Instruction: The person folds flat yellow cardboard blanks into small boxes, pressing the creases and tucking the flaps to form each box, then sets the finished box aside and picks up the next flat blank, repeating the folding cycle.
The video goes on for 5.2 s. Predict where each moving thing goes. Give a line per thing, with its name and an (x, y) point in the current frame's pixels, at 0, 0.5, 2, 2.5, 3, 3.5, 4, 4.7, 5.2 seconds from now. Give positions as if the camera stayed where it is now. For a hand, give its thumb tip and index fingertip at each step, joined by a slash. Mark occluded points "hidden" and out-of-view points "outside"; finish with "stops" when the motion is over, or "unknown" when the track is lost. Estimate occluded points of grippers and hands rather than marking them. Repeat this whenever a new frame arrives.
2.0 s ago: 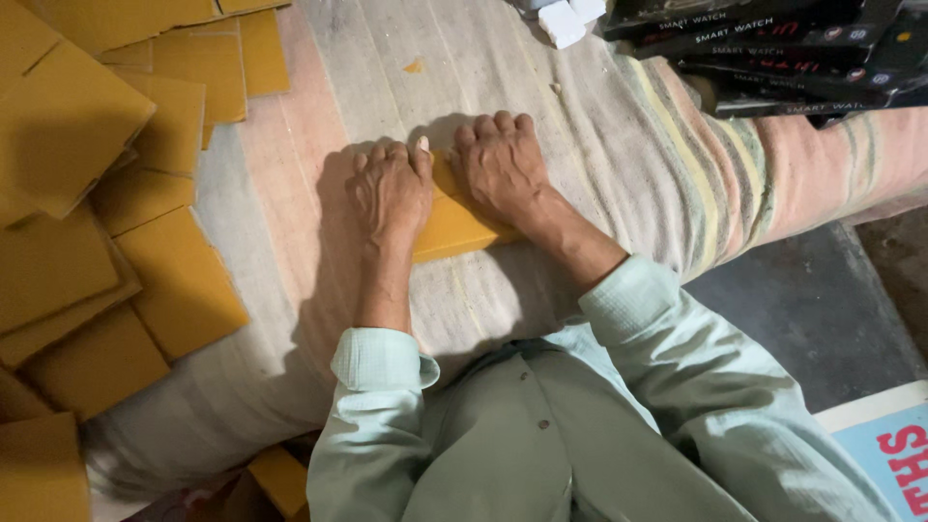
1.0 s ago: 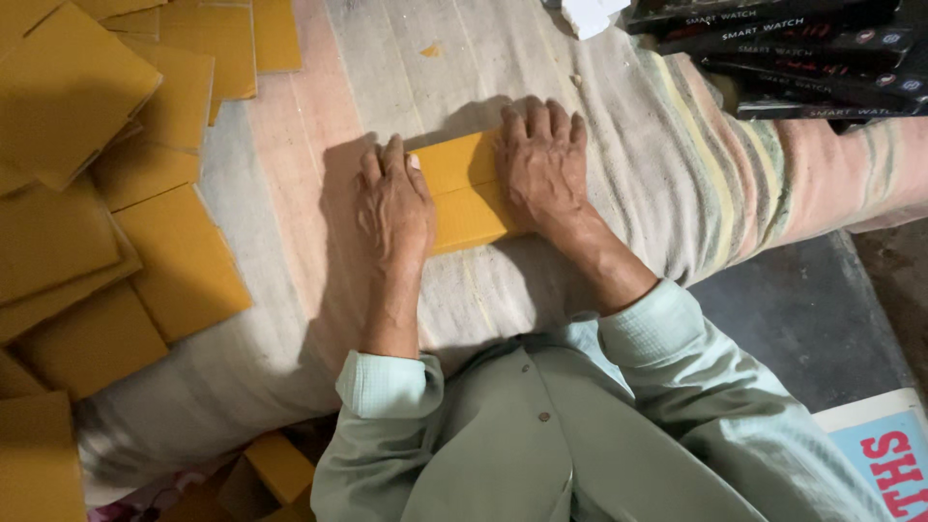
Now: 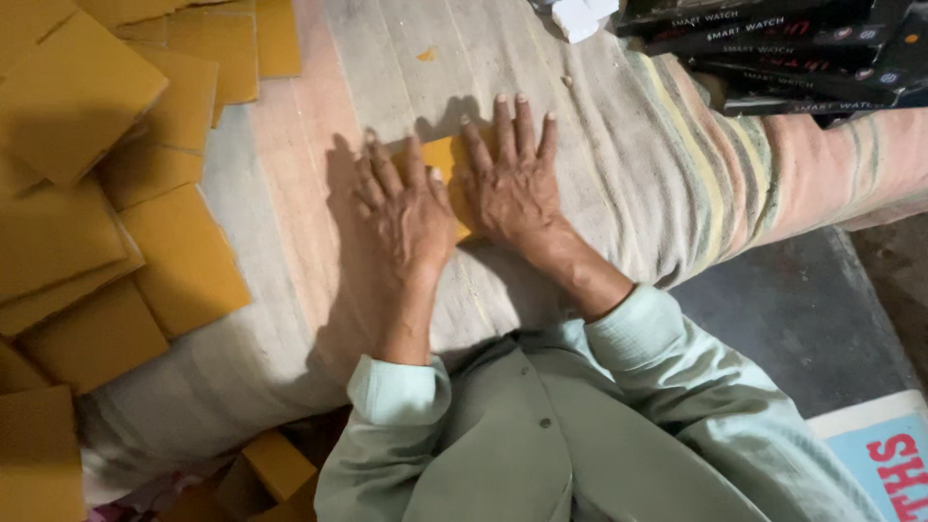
left hand: (435, 172)/(407, 130) (443, 181)/(404, 136) (426, 141)/(414, 149) (421, 136)/(416, 145) (413, 135)/(403, 143) (397, 163)/(364, 136) (394, 171)/(362, 141) (424, 155)/(392, 133) (408, 209)/(365, 182)
right hand: (460, 178)/(473, 126) (445, 178)/(464, 122) (438, 152)/(465, 137) (460, 143)/(459, 121) (469, 128)/(482, 125) (481, 135)/(497, 86) (491, 147)/(507, 94) (467, 162)/(481, 120) (465, 159)/(484, 119)

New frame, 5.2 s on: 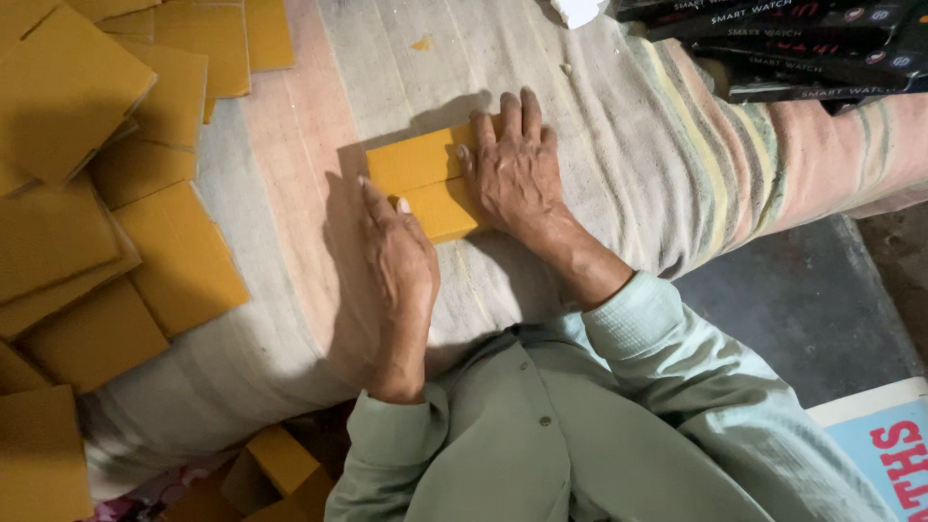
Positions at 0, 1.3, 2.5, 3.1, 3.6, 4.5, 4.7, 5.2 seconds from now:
folded yellow cardboard box: (452, 180) (456, 180) (127, 501) hidden hidden hidden hidden hidden
left hand: (405, 202)/(361, 176) (446, 247)/(409, 168) (386, 219)/(375, 198) (394, 181)/(385, 182) (396, 134)/(389, 141) (407, 123)/(394, 127) (397, 108)/(385, 112) (356, 88)/(309, 52)
right hand: (463, 150)/(482, 109) (505, 230)/(481, 147) (332, 411)/(282, 362) (489, 169)/(479, 150) (475, 178)/(470, 162) outside outside (669, 6)/outside

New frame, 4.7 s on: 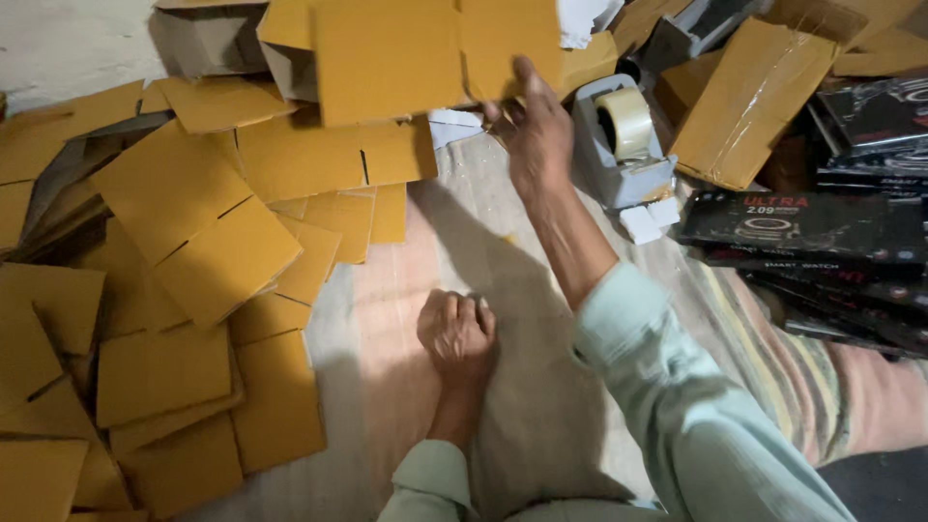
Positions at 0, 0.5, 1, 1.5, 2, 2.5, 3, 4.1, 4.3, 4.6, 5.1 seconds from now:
yellow cardboard box blank: (435, 52) (641, 260) (558, 290) (523, 351) (500, 407) (477, 369) (503, 340) (483, 378) (469, 388) (488, 367) (555, 345)
left hand: (483, 299)/(472, 300) (467, 312)/(432, 271) (501, 334)/(458, 276) (491, 396)/(435, 343) (411, 437)/(444, 394) (292, 373)/(383, 392) (406, 296)/(392, 323) (455, 338)/(408, 354) (425, 367)/(389, 373) (394, 364)/(401, 370) (486, 340)/(466, 321)
right hand: (538, 66)/(519, 45) (734, 312)/(712, 280) (718, 383)/(707, 326) (637, 393)/(622, 357) outside/(532, 451) (583, 421)/(608, 354) (588, 283)/(591, 251) (535, 419)/(531, 373) (512, 425)/(505, 376) (542, 393)/(537, 335) (608, 366)/(583, 326)

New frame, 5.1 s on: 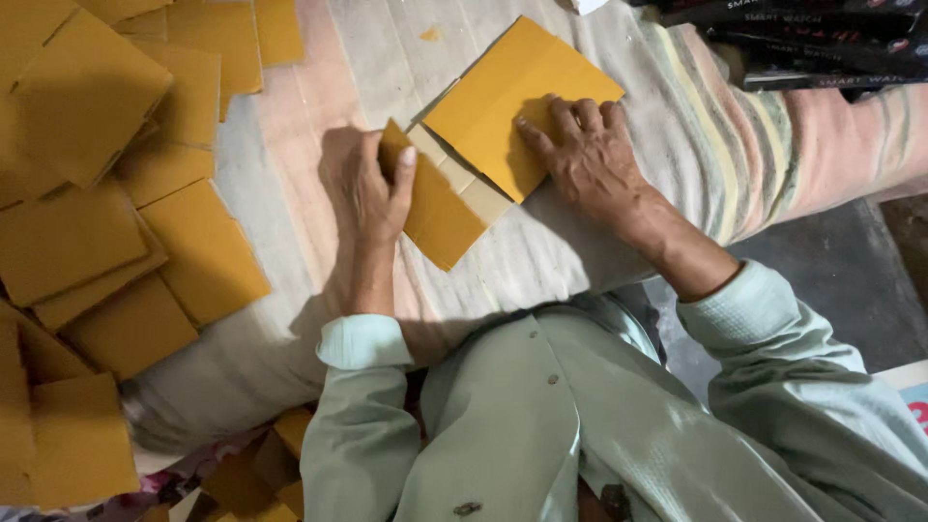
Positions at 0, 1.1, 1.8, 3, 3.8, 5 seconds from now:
yellow cardboard box blank: (493, 145) (506, 133) (490, 131) (510, 136) stops
left hand: (409, 143)/(388, 129) (476, 105)/(470, 98) (530, 236)/(473, 174) (505, 218)/(464, 162) (503, 203)/(481, 187) outside
right hand: (551, 158)/(520, 115) (553, 177)/(538, 126) (533, 116)/(538, 77) (471, 110)/(468, 79) (442, 163)/(437, 100) outside

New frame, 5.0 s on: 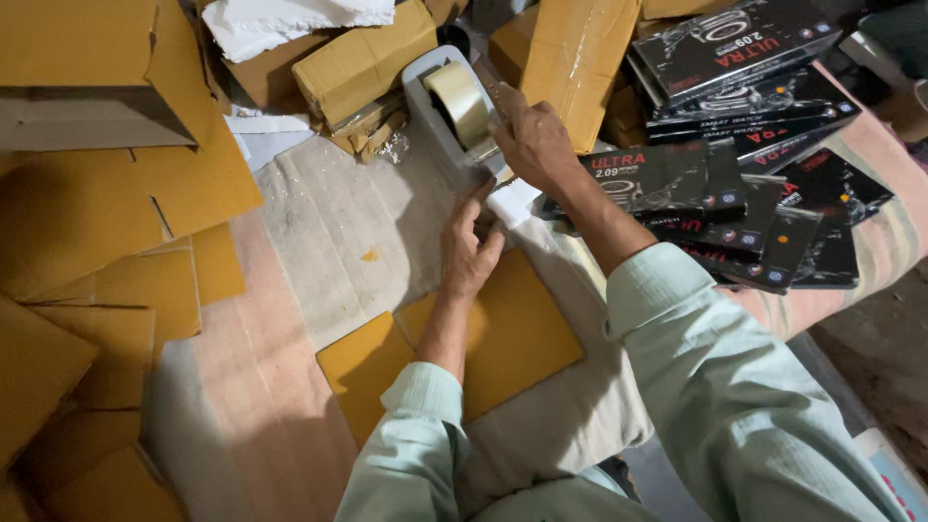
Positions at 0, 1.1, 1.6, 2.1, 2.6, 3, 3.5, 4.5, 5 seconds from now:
piece of clear tape: hidden (496, 158) (497, 192) (524, 228) (515, 300) (478, 332) (441, 342) (414, 376) (417, 375)
left hand: (501, 217)/(491, 171) (499, 228)/(496, 179) (490, 219)/(491, 183) (483, 210)/(489, 178) (465, 328)/(432, 298) (468, 425)/(423, 393) (454, 430)/(406, 390) (457, 428)/(412, 399) (466, 421)/(409, 403)
right hand: (487, 119)/(497, 67) (510, 162)/(530, 137) (495, 178)/(500, 183) (533, 222)/(531, 222) (525, 290)/(519, 286) (491, 308)/(485, 278) (447, 324)/(439, 285) (421, 366)/(413, 310) (419, 365)/(405, 296)

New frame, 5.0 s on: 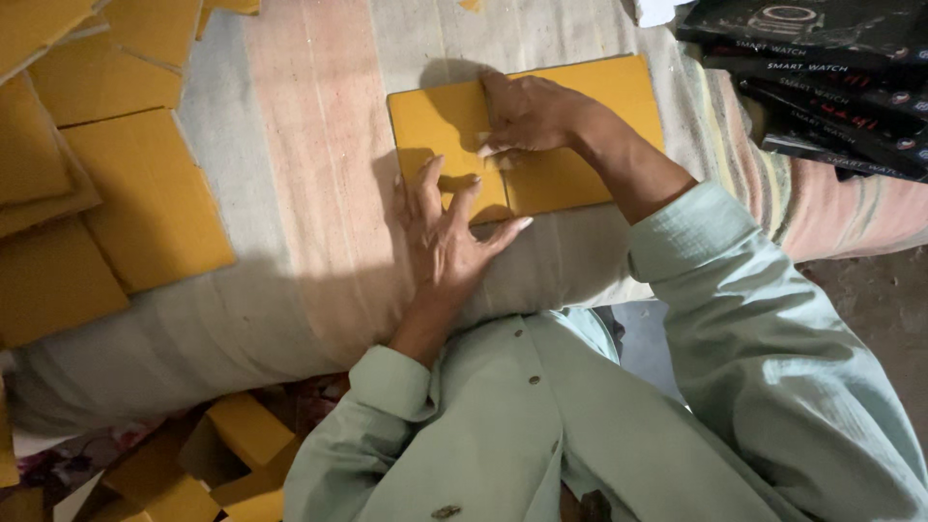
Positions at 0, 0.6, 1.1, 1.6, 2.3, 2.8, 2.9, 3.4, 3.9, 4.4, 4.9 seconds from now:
left hand: (520, 220)/(472, 183) (536, 225)/(470, 143) (540, 216)/(461, 143) (538, 217)/(462, 144) (537, 215)/(464, 142) (519, 201)/(461, 144) (511, 201)/(462, 144) (525, 208)/(453, 148) (522, 224)/(445, 153) (522, 249)/(441, 170) (506, 236)/(441, 169)
right hand: (486, 155)/(489, 79) (485, 154)/(499, 59) (489, 124)/(504, 87) (593, 123)/(601, 99) (583, 138)/(614, 96) (528, 193)/(537, 130) (492, 232)/(495, 158) (517, 182)/(554, 104) (454, 198)/(470, 109) (494, 260)/(490, 172) (450, 226)/(453, 136)

